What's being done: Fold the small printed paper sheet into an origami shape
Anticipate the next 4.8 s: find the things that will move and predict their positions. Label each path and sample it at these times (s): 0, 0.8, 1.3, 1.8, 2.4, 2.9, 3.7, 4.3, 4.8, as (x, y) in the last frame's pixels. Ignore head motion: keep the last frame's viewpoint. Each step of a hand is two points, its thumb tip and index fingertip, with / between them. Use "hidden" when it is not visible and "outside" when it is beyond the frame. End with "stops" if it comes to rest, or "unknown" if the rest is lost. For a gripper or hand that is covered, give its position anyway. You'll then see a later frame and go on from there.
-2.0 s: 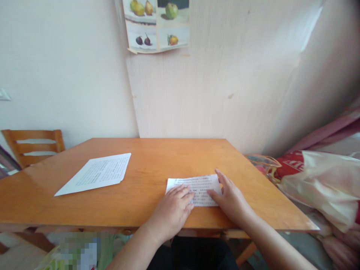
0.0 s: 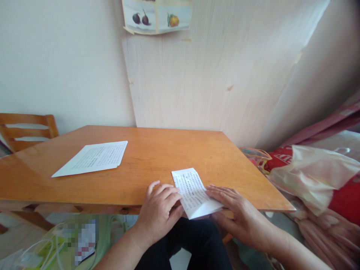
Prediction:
small folded printed paper sheet: (193, 193) (187, 179) (186, 180) (187, 180) (188, 180) (183, 182) (188, 180) (186, 180) (185, 180)
left hand: (183, 206)/(184, 201) (176, 195)/(180, 195) (177, 194)/(181, 199) (182, 189)/(186, 187) (181, 191)/(183, 185) (181, 190)/(184, 181) (181, 190)/(181, 177) (180, 190)/(181, 177) (168, 178)/(171, 177)
right hand: (217, 214)/(206, 193) (196, 173)/(196, 169) (196, 175)/(195, 165) (196, 176)/(194, 165) (199, 172)/(196, 168) (187, 187)/(181, 181) (204, 182)/(200, 171) (198, 200)/(191, 187) (199, 200)/(193, 187)

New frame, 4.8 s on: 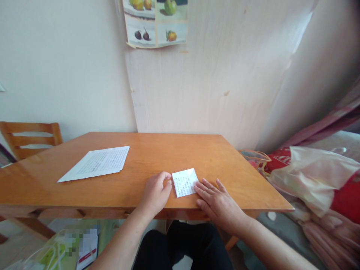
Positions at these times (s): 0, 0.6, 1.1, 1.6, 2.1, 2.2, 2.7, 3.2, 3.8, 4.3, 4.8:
small folded printed paper sheet: (185, 182) (185, 182) (187, 182) (193, 189) (199, 190) (198, 191) (195, 187) (194, 188) (184, 162) (182, 170) (184, 163)
left hand: (169, 181)/(172, 180) (173, 183)/(175, 180) (177, 184)/(178, 181) (182, 197)/(185, 186) (185, 197)/(192, 193) (185, 195)/(191, 193) (182, 193)/(188, 189) (179, 199)/(187, 190) (177, 164)/(180, 162) (177, 169)/(177, 166) (177, 166)/(178, 164)
right hand: (200, 202)/(193, 189) (200, 203)/(193, 189) (201, 202)/(194, 185) (212, 193)/(204, 191) (223, 202)/(214, 197) (225, 205)/(216, 200) (217, 218)/(213, 196) (219, 211)/(209, 201) (217, 183)/(222, 162) (211, 191)/(209, 173) (204, 183)/(199, 182)

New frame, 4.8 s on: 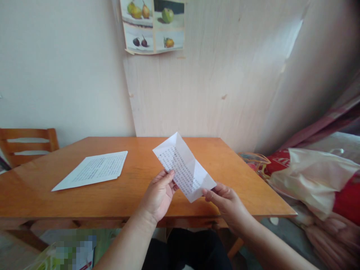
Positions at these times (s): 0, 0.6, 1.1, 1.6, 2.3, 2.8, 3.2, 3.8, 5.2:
small folded printed paper sheet: (183, 168) (183, 199) (183, 181) (189, 191) (202, 182) (203, 183) (195, 188) stops
left hand: (176, 171)/(177, 169) (169, 172)/(172, 178) (169, 183)/(167, 185) (180, 197)/(180, 202) (180, 173)/(180, 171) (184, 172)/(184, 165) (179, 180)/(182, 183) (176, 181)/(176, 181) (184, 188)/(189, 184)
right hand: (204, 189)/(199, 187) (214, 210)/(206, 206) (226, 184)/(221, 168) (200, 212)/(190, 200) (214, 178)/(208, 177) (214, 176)/(207, 174) (213, 176)/(208, 174) (212, 177)/(209, 176) (209, 185)/(206, 183)

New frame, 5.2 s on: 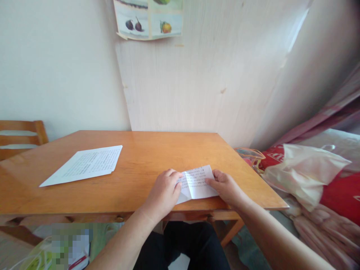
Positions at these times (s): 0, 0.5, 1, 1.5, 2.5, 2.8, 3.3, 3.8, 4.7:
small folded printed paper sheet: (192, 184) (192, 185) (193, 187) (191, 190) (186, 196) (185, 196) (185, 198) (183, 200) (191, 187)
left hand: (180, 183)/(185, 179) (184, 187)/(185, 184) (184, 193)/(186, 187) (184, 184)/(187, 182) (182, 186)/(190, 181) (183, 186)/(190, 182) (185, 188)/(188, 190) (185, 185)/(184, 195) (181, 177)/(181, 172)
right hand: (205, 180)/(203, 178) (205, 180)/(203, 179) (207, 178)/(206, 180) (209, 180)/(206, 180) (206, 199)/(200, 199) (207, 205)/(199, 198) (193, 218)/(195, 198) (198, 209)/(196, 210) (206, 180)/(206, 176)

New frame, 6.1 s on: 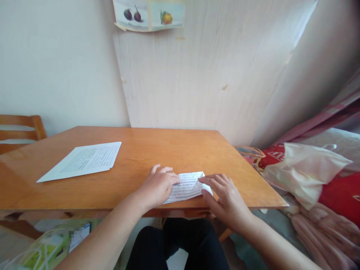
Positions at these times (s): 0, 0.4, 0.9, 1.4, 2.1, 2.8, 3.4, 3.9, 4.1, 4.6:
small folded printed paper sheet: (188, 186) (190, 185) (187, 183) (183, 183) (181, 185) (182, 184) (183, 179) (184, 182) (184, 181) (178, 184)
left hand: (172, 184)/(182, 186) (177, 188)/(178, 189) (176, 192)/(179, 191) (176, 192)/(178, 191) (176, 194)/(180, 197) (180, 195)/(182, 195) (180, 194)/(181, 194) (180, 196)/(182, 194) (181, 196)/(181, 195) (179, 193)/(181, 192)
right hand: (205, 192)/(198, 183) (204, 199)/(201, 177) (205, 187)/(200, 182) (190, 174)/(189, 177) (189, 176)/(189, 177) (190, 176)/(192, 177) (187, 207)/(179, 193) (204, 187)/(200, 181) (201, 181)/(196, 174) (189, 188)/(181, 181)

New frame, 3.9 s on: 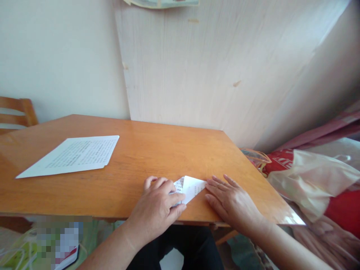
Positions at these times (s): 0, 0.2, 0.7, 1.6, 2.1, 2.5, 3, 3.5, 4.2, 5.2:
small folded printed paper sheet: (188, 188) (188, 187) (182, 190) (184, 205) (181, 186) (188, 188) (185, 187) (181, 186) (180, 192) (191, 191)
left hand: (184, 205)/(185, 203) (184, 205)/(185, 203) (182, 202)/(184, 200) (180, 223)/(184, 217) (171, 193)/(177, 196) (180, 191)/(188, 186) (177, 185)/(185, 178) (172, 180)/(175, 173) (169, 179)/(168, 169) (181, 186)/(185, 180)
right hand: (210, 195)/(205, 187) (208, 189)/(202, 180) (194, 196)/(184, 186) (195, 230)/(188, 207) (225, 194)/(227, 169) (205, 182)/(197, 182) (199, 182)/(197, 182) (196, 184)/(195, 178) (197, 196)/(192, 175) (205, 184)/(200, 180)

